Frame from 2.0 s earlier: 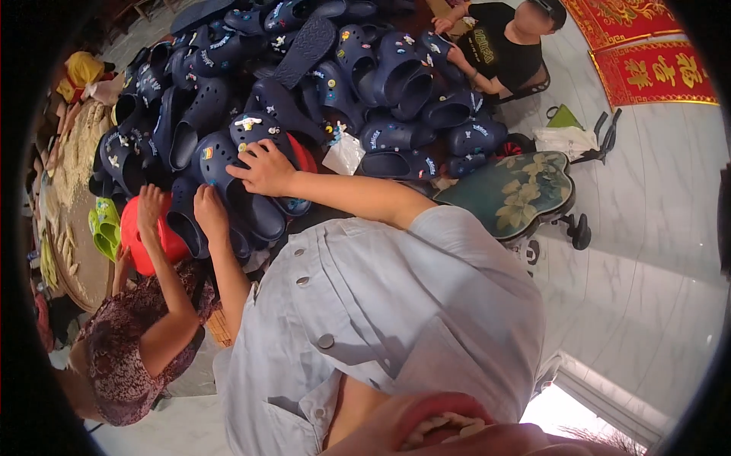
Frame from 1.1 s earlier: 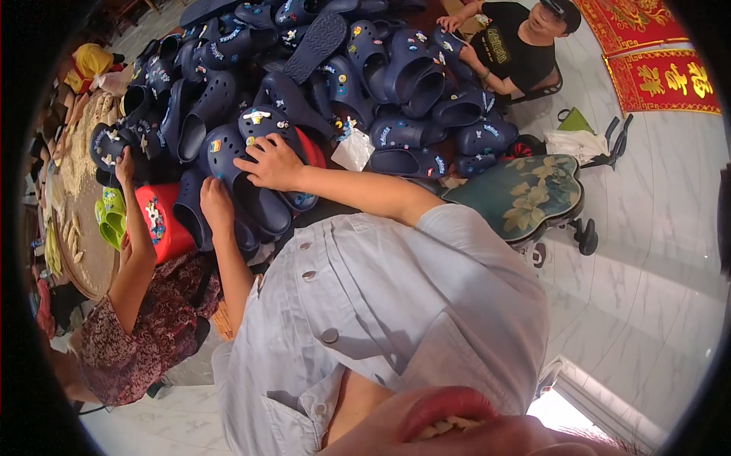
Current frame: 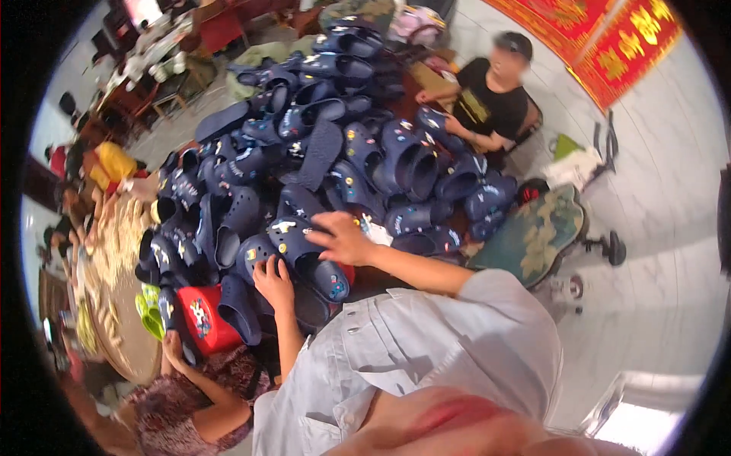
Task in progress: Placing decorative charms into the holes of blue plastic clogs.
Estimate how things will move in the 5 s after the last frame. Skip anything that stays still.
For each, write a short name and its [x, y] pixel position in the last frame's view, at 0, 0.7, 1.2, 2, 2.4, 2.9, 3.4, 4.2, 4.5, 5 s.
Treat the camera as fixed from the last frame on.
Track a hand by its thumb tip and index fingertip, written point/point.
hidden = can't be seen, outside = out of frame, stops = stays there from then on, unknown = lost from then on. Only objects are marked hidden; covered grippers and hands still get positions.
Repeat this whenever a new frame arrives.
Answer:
small blue charm: hidden hidden hidden hidden hidden [324, 264] [300, 287] hidden hidden hidden
left hand: [280, 264]/[273, 257] [280, 265]/[275, 258] [280, 267]/[275, 260] [309, 284]/[304, 274] [345, 280]/[338, 273] [333, 276]/[330, 266] [304, 292]/[295, 288] [273, 254]/[274, 246] [270, 257]/[275, 249] [272, 264]/[275, 251]
right hand: [324, 260]/[310, 238] [303, 275]/[286, 272] [455, 145]/[501, 132] [341, 261]/[324, 255] [342, 259]/[328, 251] [353, 249]/[343, 242] [342, 261]/[331, 258] [305, 287]/[297, 278] stops

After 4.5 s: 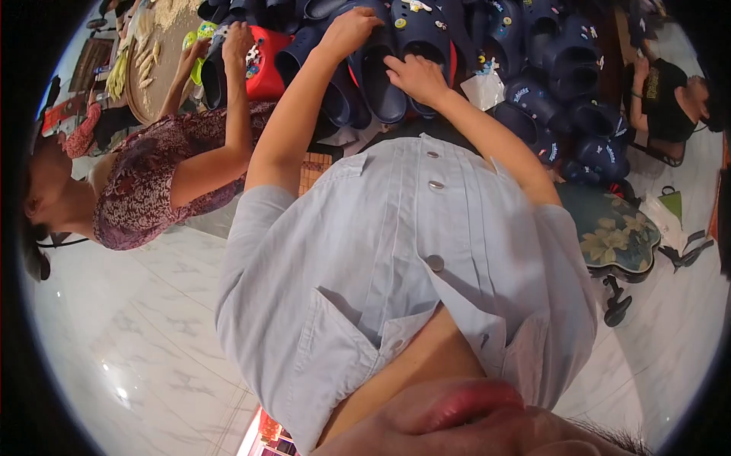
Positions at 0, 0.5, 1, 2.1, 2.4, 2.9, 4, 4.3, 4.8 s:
left hand: [371, 28]/[382, 23] [369, 36]/[381, 25] [369, 34]/[383, 26] [377, 26]/outside [376, 32]/outside [383, 29]/[376, 10] [405, 79]/[414, 57] [409, 71]/[411, 54] [402, 72]/[406, 60]
right hand: [391, 75]/[389, 61] [392, 74]/[389, 61] [392, 73]/[389, 58] [391, 76]/[386, 60] [392, 78]/[385, 61] [401, 82]/[391, 61] [426, 102]/[422, 100] [425, 103]/[423, 101] [414, 114]/[416, 107]

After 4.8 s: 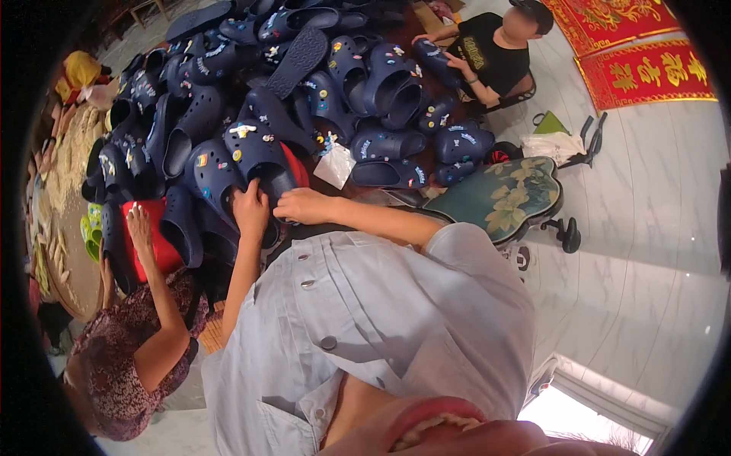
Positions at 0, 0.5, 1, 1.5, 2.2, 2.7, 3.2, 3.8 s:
round blue and white charm: hidden hidden hidden hidden hidden hidden [277, 153] [280, 138]
right hand: [287, 223]/[286, 216] [289, 223]/[287, 216] [290, 219]/[283, 212] [287, 214]/[283, 210] [289, 209]/[288, 206] [285, 208]/[281, 201] [284, 158]/[281, 152] [285, 142]/[284, 136]

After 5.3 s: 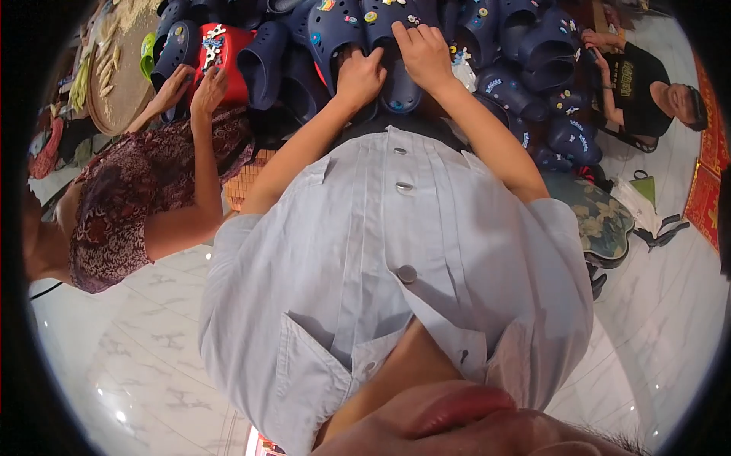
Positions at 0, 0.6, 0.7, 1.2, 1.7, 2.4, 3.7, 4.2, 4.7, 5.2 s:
round bright blue charm: hidden hidden hidden hidden hidden [377, 60] hidden hidden [342, 17] [320, 43]
left hand: [382, 70]/[381, 50] [384, 68]/[384, 53] [383, 68]/[384, 53] [386, 65]/[389, 49] [386, 68]/[393, 50] [374, 67]/[375, 64] [346, 11]/[346, 6] [338, 27]/[352, 18] [332, 24]/[349, 15] [319, 62]/[312, 43]
right hand: [402, 48]/[395, 29] [405, 95]/[395, 89] [402, 103]/[390, 98] [407, 103]/[393, 96] [406, 95]/[397, 85] [379, 72]/[376, 62] [386, 77]/[363, 70] [383, 81]/[363, 76] [387, 81]/[361, 61] [381, 79]/[394, 69]

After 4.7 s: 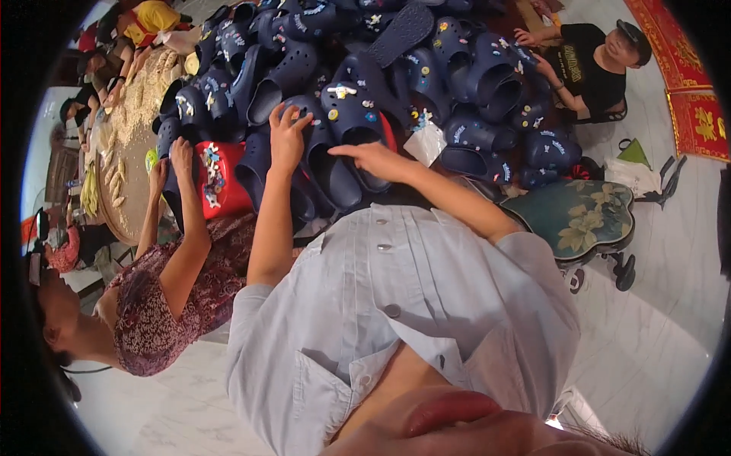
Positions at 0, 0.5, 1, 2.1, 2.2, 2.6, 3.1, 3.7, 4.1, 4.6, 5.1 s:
navy clog with rainbow charm: [320, 154] [320, 154] [311, 154] [514, 119] [516, 118] [510, 112] [517, 111] [484, 132] stops
navy clog with white and round charms: [359, 128] [359, 128] [357, 125] [516, 152] [511, 154] [504, 148] [504, 155] [509, 153] stops
navy clog with blue charms: [491, 68] [491, 68] [491, 68] [491, 68] [491, 68] [491, 68] [491, 68] [491, 68] [487, 62] [412, 62] [328, 153]
navy clog with red and yellow charms: [505, 96] [505, 96] [505, 96] [505, 96] [505, 96] [505, 96] [505, 96] [505, 96] [518, 74] [453, 32] [359, 117]
round bright blue charm: [306, 117] [296, 145] [297, 142] hidden hidden hidden hidden hidden hidden hidden hidden
left hand: [300, 126]/[311, 114] [300, 162]/[289, 146] [307, 170]/[300, 152] [342, 144]/[342, 121] [345, 143]/[344, 121] [345, 143]/[344, 122] [343, 146]/[344, 125] [343, 143]/[344, 122] [346, 144]/[346, 124] [340, 139]/[334, 121] [299, 146]/[287, 137]
right hand: [359, 164]/[332, 153] [353, 164]/[363, 151] [341, 151]/[357, 148] [518, 133]/[515, 139] [522, 132]/[517, 139] [511, 126]/[509, 134] [510, 131]/[507, 143] [499, 80]/[499, 83] [499, 66]/[500, 73] [436, 49]/[442, 55] [342, 143]/[359, 137]

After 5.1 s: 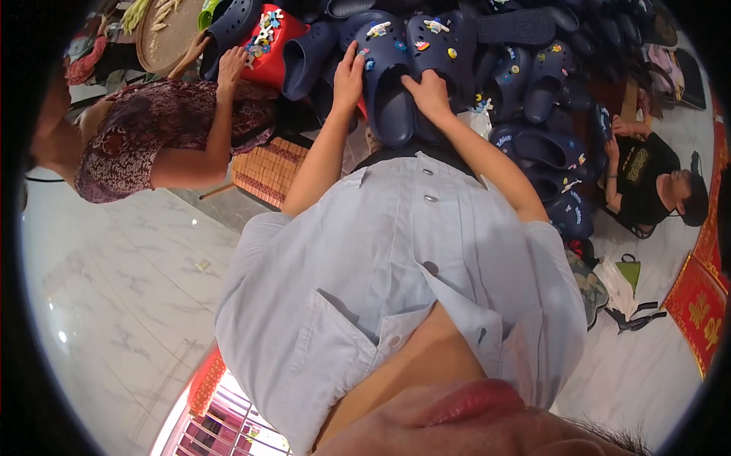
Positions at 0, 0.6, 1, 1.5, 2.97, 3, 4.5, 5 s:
navy clog with blue charms: [385, 78] [379, 79] [376, 68] [373, 67] [379, 80] stops
navy clog with red and yellow charms: [434, 66] [425, 79] stops
white cartoon charm: [378, 30] [378, 30] [378, 30] [378, 30] [378, 30] [377, 31] [365, 33] [392, 111]
left hand: [362, 56]/[356, 43] [356, 73]/[358, 56] [388, 111]/[402, 92] [409, 100]/[413, 82] [390, 65]/[381, 47] [386, 48]/[371, 35] [365, 35]/[358, 33] [391, 109]/[391, 100]
right hand: [403, 78]/[421, 83] [464, 106]/[466, 96] [434, 115]/[437, 112] [440, 52]/[456, 49] [434, 93]/[444, 86] [437, 85]/[450, 81] [461, 57]/[458, 59] [453, 64]/[456, 59]

